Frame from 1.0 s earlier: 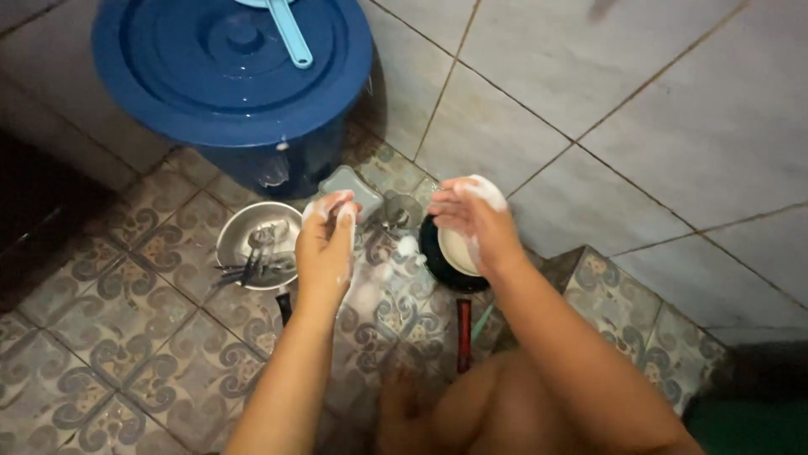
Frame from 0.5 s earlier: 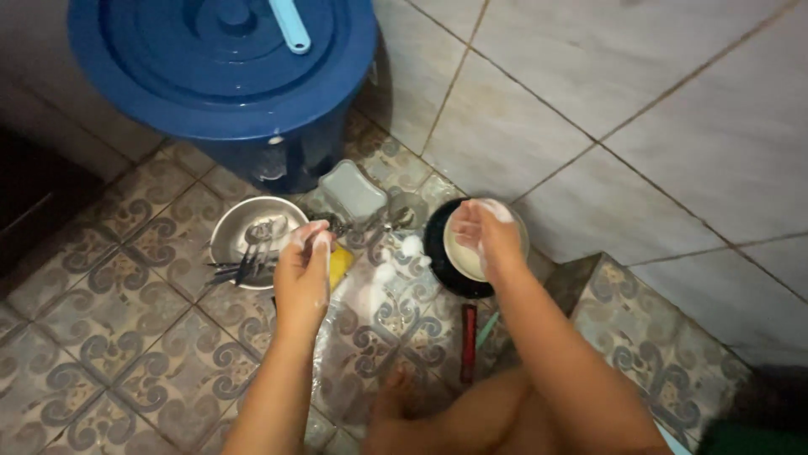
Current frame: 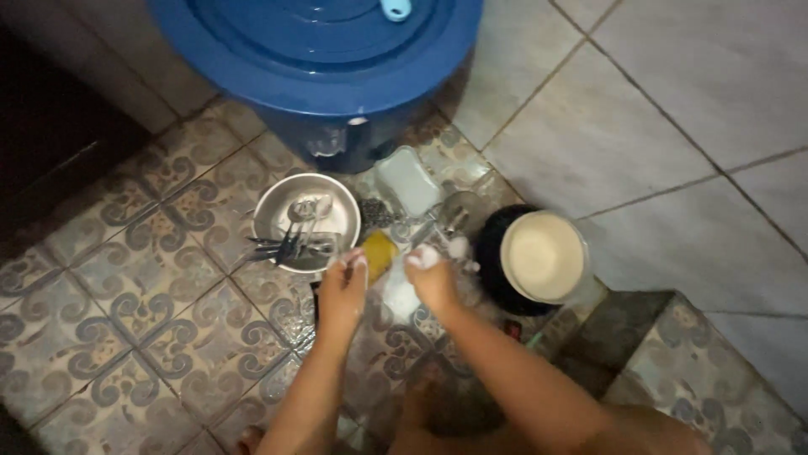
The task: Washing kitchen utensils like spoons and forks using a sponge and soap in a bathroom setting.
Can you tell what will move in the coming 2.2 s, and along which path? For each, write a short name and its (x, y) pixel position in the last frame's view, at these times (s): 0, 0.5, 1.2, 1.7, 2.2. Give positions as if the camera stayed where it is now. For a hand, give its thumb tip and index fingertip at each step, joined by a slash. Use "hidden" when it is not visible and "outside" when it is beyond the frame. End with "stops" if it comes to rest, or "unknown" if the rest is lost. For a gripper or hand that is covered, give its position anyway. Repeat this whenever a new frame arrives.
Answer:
yellow soapy sponge: (377, 253) (397, 236) (442, 260) (494, 272) (485, 250)
left hand: (358, 262)/(360, 255) (348, 279)/(350, 270) (419, 236)/(417, 226) (432, 237)/(427, 236) (429, 249)/(410, 247)
right hand: (410, 257)/(413, 257) (386, 267)/(400, 241) (425, 275)/(438, 266) (503, 249)/(486, 264) (492, 230)/(478, 234)

